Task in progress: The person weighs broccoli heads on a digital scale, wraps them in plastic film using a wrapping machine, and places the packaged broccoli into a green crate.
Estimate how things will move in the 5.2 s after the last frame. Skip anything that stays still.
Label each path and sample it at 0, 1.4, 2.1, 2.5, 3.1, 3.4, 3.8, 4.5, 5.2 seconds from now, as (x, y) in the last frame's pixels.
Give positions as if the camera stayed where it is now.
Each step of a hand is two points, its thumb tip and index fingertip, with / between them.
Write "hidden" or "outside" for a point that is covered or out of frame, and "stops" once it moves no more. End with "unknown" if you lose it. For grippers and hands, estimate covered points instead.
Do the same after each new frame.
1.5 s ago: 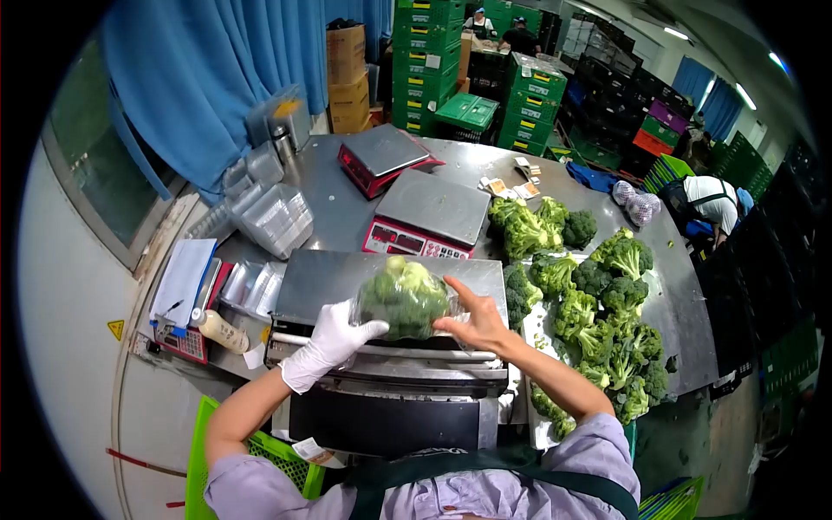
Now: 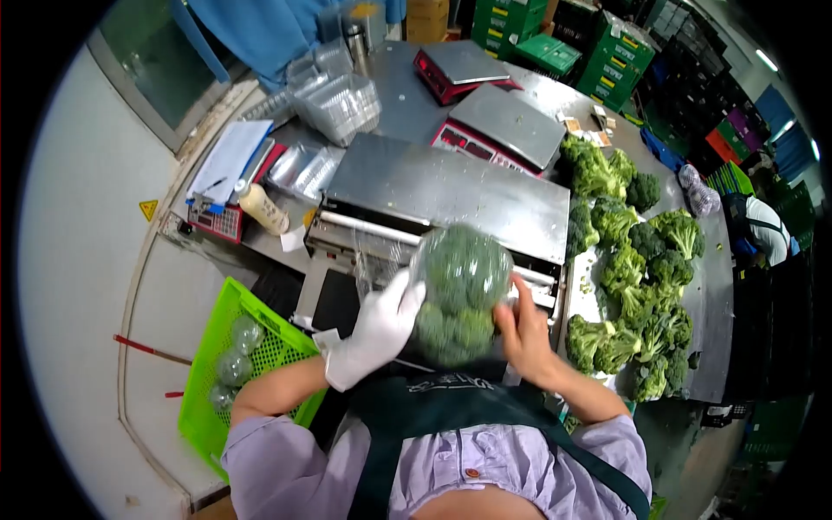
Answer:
broccoli head: (459, 292) (443, 369) (396, 418) (391, 416) (460, 210) (466, 179) stops
clear plastic wrapping film: (380, 260) (433, 257) (433, 257) (433, 257) (433, 257) (433, 257) (443, 255) (477, 256) (448, 239)
left hand: (419, 289)/(419, 280) (416, 345)/(426, 330) (389, 367)/(392, 346) (361, 361)/(394, 368) (439, 171)/(442, 159) (448, 157)/(440, 146) (393, 227)/(397, 224) (325, 238)/(322, 241) (449, 220)/(455, 155)
right hand: (499, 308)/(513, 274) (456, 374)/(459, 360) (404, 364)/(402, 366) (419, 391)/(411, 378) (499, 211)/(499, 188) (497, 175)/(483, 157) (524, 249)/(512, 240) (610, 304)/(595, 304) (474, 228)/(503, 157)

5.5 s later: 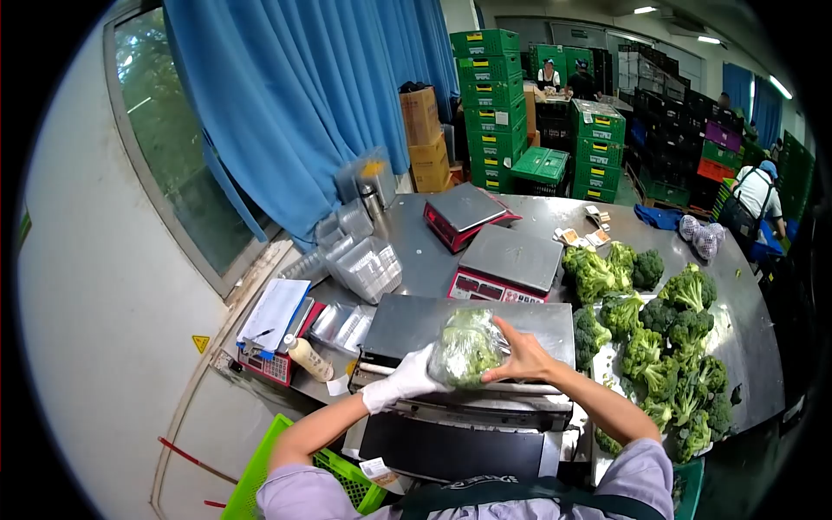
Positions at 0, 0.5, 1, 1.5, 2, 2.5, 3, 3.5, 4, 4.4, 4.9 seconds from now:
broccoli head: (467, 348) (459, 469) (456, 466) (456, 466) (460, 470) outside outside (528, 499) (391, 495) outside outside
clear plastic wrapping film: (462, 394) (440, 415) (450, 419) (450, 425) (459, 387) stops
left hand: (454, 387)/(449, 344) (437, 438)/(446, 475) (415, 464)/(421, 486) (385, 456)/(385, 471) (434, 445)/(442, 438) (432, 491)/(446, 485) (444, 458)/(456, 455) (478, 501)/(494, 476) outside/(379, 478) outside outside
right hand: (485, 383)/(498, 314) (479, 427)/(467, 467) (510, 479)/(520, 474) (520, 443)/(530, 451) (482, 446)/(486, 442) (453, 403)/(478, 403) outside (550, 447)/(546, 473) (363, 427)/(367, 443) (362, 475)/(372, 485) (367, 500)/(380, 510)

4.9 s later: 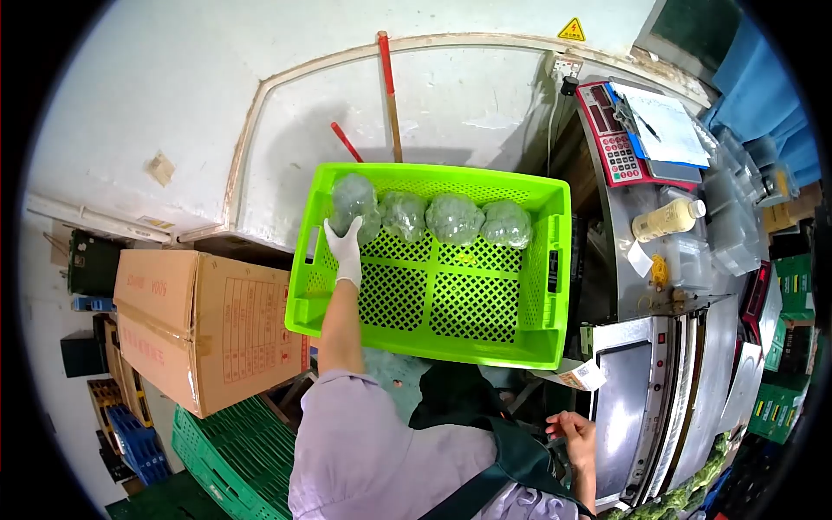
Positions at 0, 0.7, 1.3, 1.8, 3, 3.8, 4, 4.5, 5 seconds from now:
broccoli head: (354, 208) (361, 210) (369, 224) stops
broccoli head: (678, 485) (678, 485) (678, 485) (678, 485) (678, 485) (678, 488) (679, 496) (713, 512) (731, 429)
left hand: (359, 218)/(327, 217) (372, 219)/(346, 230) (593, 292)/(598, 277) (682, 458)/(691, 452) (667, 492)/(672, 492) (667, 469)/(673, 467) (669, 463)/(677, 461) (679, 454)/(686, 451) (700, 428)/(709, 428)
right hand: (565, 411)/(551, 421) (549, 420)/(538, 427) outside outside outside (683, 484)/(678, 488) (682, 499)/(678, 500) (687, 515)/(705, 514) (700, 445)/(712, 436)

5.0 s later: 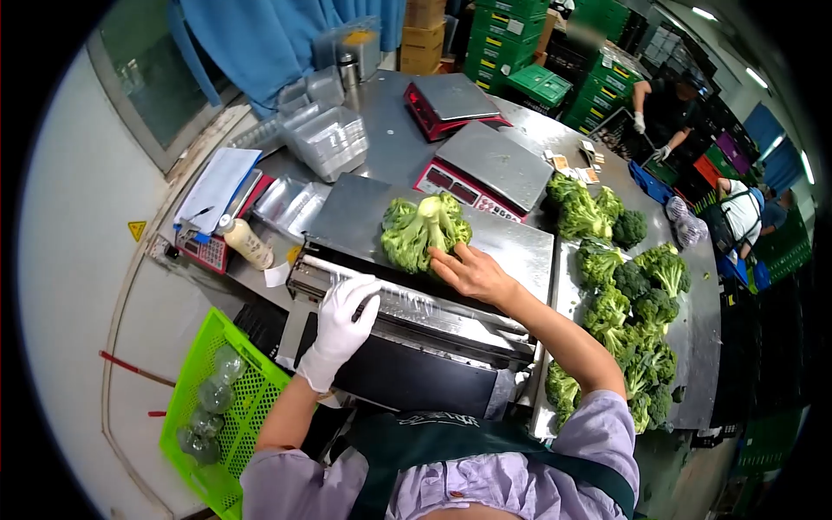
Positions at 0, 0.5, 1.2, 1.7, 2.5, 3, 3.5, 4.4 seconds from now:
broccoli head: (425, 233) (416, 242) (416, 242) (422, 232) (408, 397) (407, 402) (424, 403) (381, 491)
clear plastic wrapping film: (410, 303) (415, 302) (428, 212) (418, 281) (398, 331) (395, 353) (417, 302) (417, 302)
left hand: (375, 299)/(376, 287) (359, 291)/(367, 286) (317, 203)/(315, 202) (404, 264)/(393, 197) (377, 362)/(384, 403) (326, 357)/(321, 369) (401, 388)/(396, 365) (365, 424)/(390, 415)
right hand: (454, 272)/(440, 257) (478, 328)/(467, 318) (536, 232)/(536, 201) (441, 272)/(462, 209) (441, 364)/(424, 393) (487, 390)/(491, 412) (462, 400)/(467, 400) (272, 467)/(279, 461)

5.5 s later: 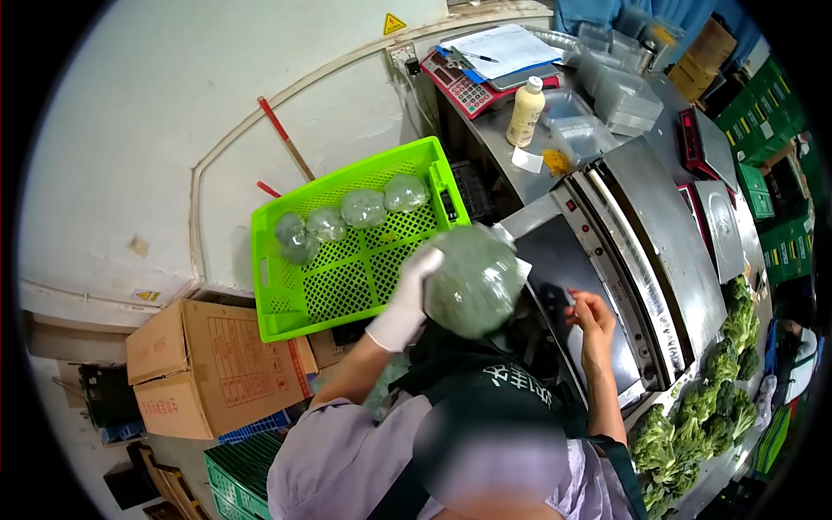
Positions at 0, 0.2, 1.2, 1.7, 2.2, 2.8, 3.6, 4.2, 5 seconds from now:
broccoli head: (471, 281) (407, 238) (418, 235) hidden hidden (418, 236) stops
broccoli head: (738, 312) (738, 312) (738, 312) (738, 312) (738, 312) (740, 309) (736, 250) (734, 247) (695, 230)
left hand: (436, 253)/(459, 239) (385, 218)/(382, 215) (416, 198)/(406, 192) (515, 186)/(512, 174) (552, 217)/(547, 203) (506, 235)/(500, 225) (521, 238)/(521, 229) (516, 243)/(516, 234) (623, 232)/(633, 237)
right hand: (579, 299)/(572, 298) (564, 322)/(558, 321) (617, 395)/(616, 388) (708, 456)/(710, 456) (740, 375)/(744, 374) (739, 329)/(749, 319) (745, 264)/(757, 241) (746, 256)/(748, 239) (687, 319)/(686, 312)

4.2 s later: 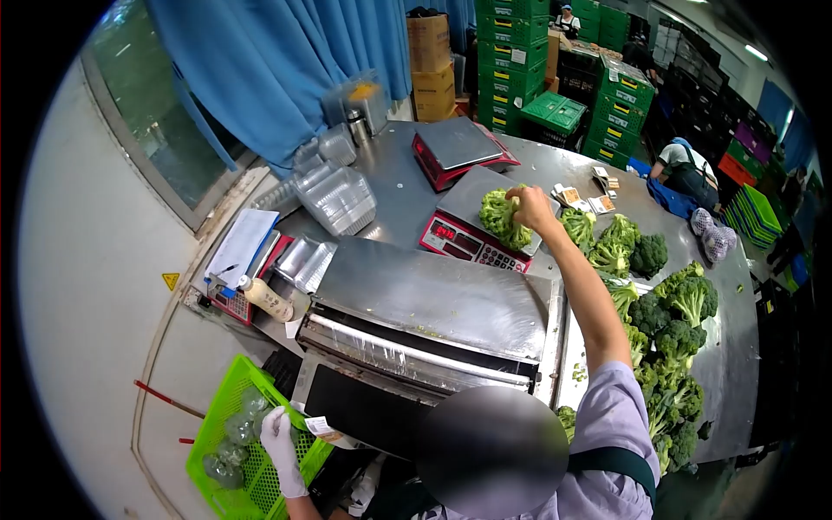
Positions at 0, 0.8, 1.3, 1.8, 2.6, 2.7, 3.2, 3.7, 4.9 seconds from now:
broccoli head: (506, 217) (414, 278) (414, 278) (414, 278) (380, 440) (383, 453) (390, 451) (392, 451) outside
clear plastic wrapping film: (413, 357) (416, 358) (402, 382) (421, 299) (383, 389) (391, 396) (385, 398) (384, 402) (345, 419)
left hand: (283, 417)/(282, 410) (341, 353)/(354, 347) (320, 374)/(314, 373) (379, 283)/(386, 243) (353, 446)/(361, 428) (358, 436)/(367, 449) (331, 432)/(347, 461) (331, 421)/(324, 429) (360, 468)/(382, 462)
right hand: (519, 213)/(508, 197) (465, 359)/(457, 354) (473, 425)/(468, 423) (444, 306)/(463, 241) (403, 471)/(414, 426) (407, 443)/(410, 439) (437, 471)/(447, 464) (465, 435)/(476, 450) (282, 488)/(291, 482)

